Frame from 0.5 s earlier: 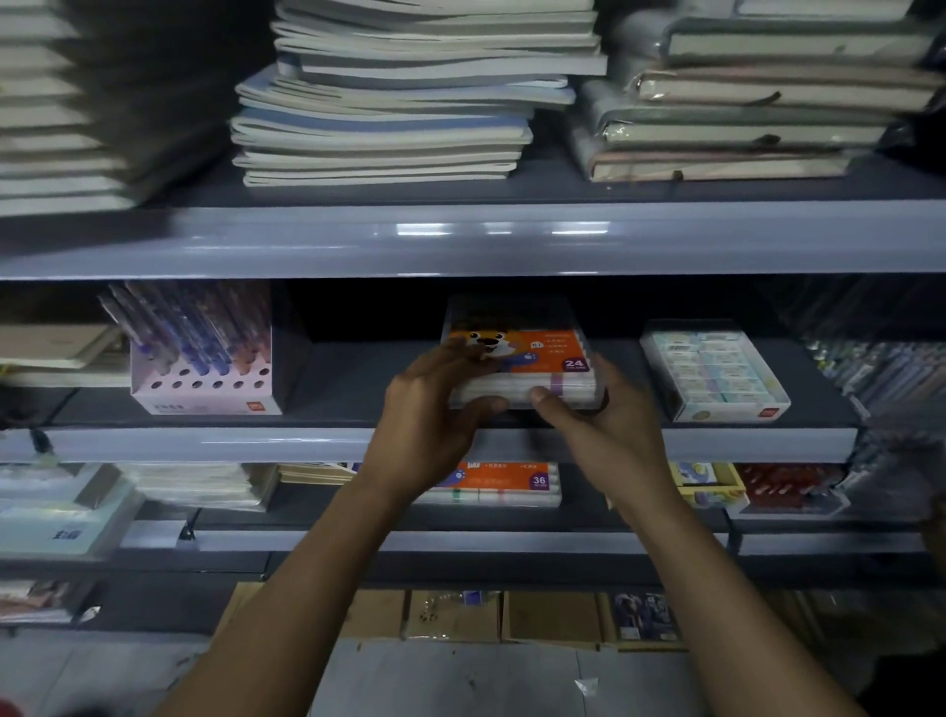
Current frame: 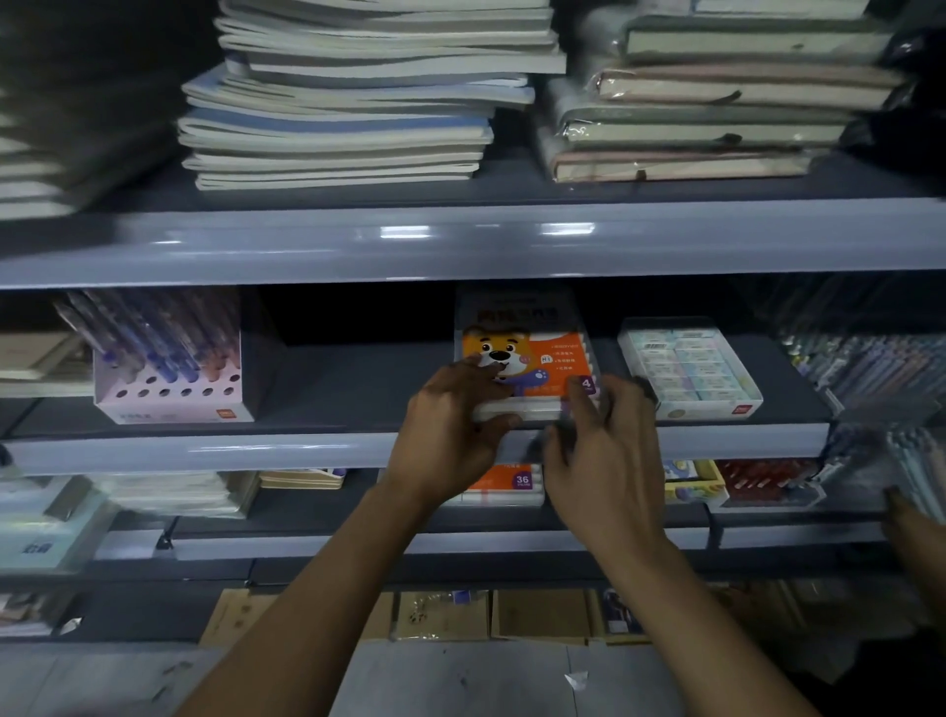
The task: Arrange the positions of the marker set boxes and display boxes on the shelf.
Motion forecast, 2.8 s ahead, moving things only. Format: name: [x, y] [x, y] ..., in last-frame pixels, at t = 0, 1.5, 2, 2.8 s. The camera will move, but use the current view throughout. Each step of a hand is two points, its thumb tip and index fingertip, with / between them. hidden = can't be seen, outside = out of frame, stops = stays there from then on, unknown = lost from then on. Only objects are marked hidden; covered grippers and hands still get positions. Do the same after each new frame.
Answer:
pink pen display box: [174, 359] [144, 358] [172, 353] [336, 352]
left hand: [517, 423]/[506, 388] [107, 407]/[117, 394] [134, 409]/[137, 391] [295, 411]/[290, 399]
right hand: [546, 431]/[577, 381] [241, 417]/[240, 384] [263, 408]/[272, 382] [408, 416]/[423, 389]

